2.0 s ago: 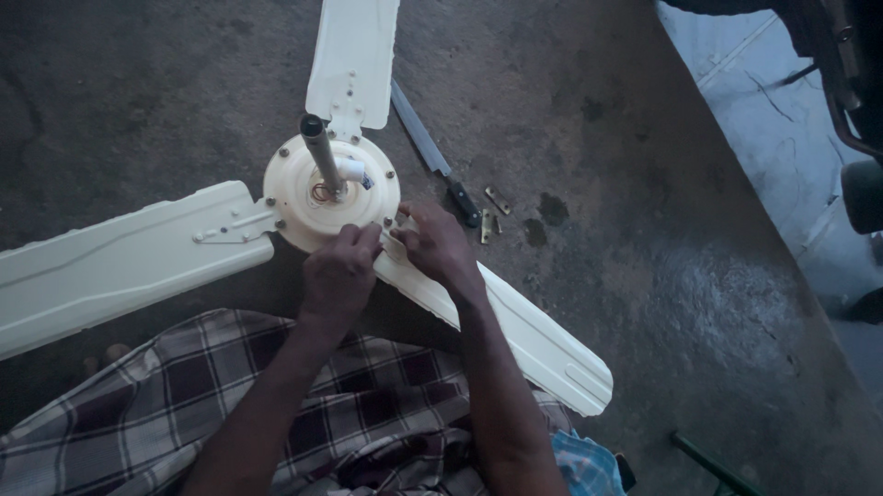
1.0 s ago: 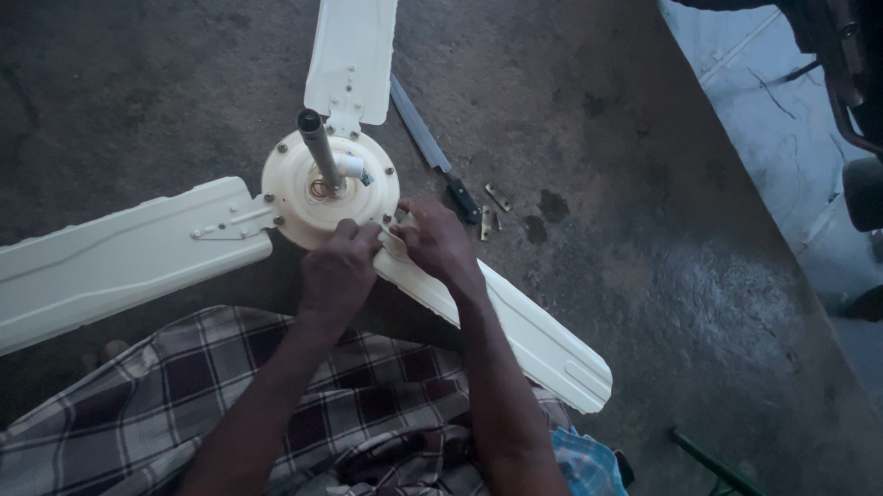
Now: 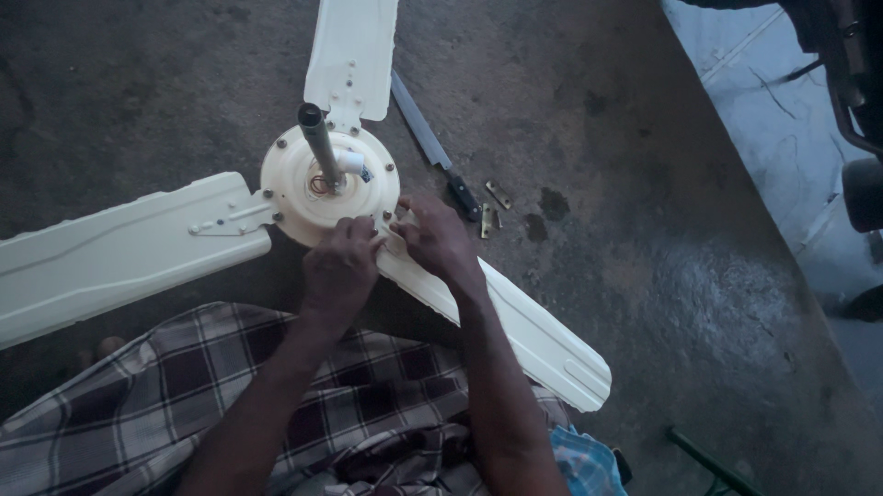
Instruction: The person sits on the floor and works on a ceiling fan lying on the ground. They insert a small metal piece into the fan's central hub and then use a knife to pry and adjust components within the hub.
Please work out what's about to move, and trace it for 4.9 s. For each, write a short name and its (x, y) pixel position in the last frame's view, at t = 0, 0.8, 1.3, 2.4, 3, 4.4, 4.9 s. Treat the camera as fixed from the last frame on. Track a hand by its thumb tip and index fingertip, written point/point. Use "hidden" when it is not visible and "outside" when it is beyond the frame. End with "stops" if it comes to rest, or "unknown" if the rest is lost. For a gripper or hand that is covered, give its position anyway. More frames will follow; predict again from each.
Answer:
small metal screw: hidden hidden hidden hidden hidden (397, 222) (443, 217)
left hand: (383, 241)/(368, 232) (384, 237)/(368, 234) (383, 238)/(367, 235) (367, 237)/(365, 234) (374, 237)/(368, 235) (398, 225)/(394, 215) (442, 224)/(441, 210)
right hand: (393, 226)/(397, 200) (392, 223)/(397, 203) (390, 221)/(394, 202) (390, 223)/(396, 200) (392, 224)/(394, 202) (456, 191)/(449, 176) (445, 216)/(437, 207)

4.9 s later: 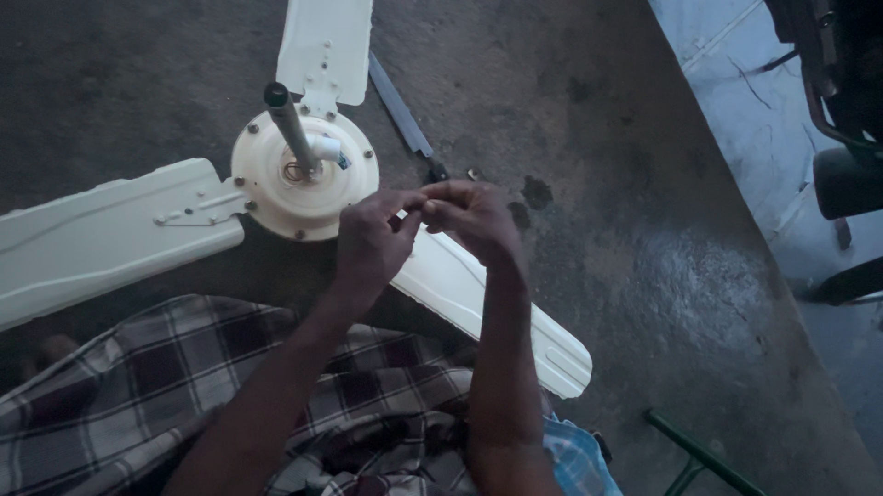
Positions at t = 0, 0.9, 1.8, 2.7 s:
small metal screw: (424, 204) (346, 201) hidden hidden
left hand: (423, 211)/(422, 197) (341, 206)/(342, 194) (357, 210)/(358, 207) (359, 206)/(355, 207)
right hand: (426, 202)/(418, 193) (456, 208)/(464, 202) (372, 254)/(390, 191) (377, 197)/(372, 196)

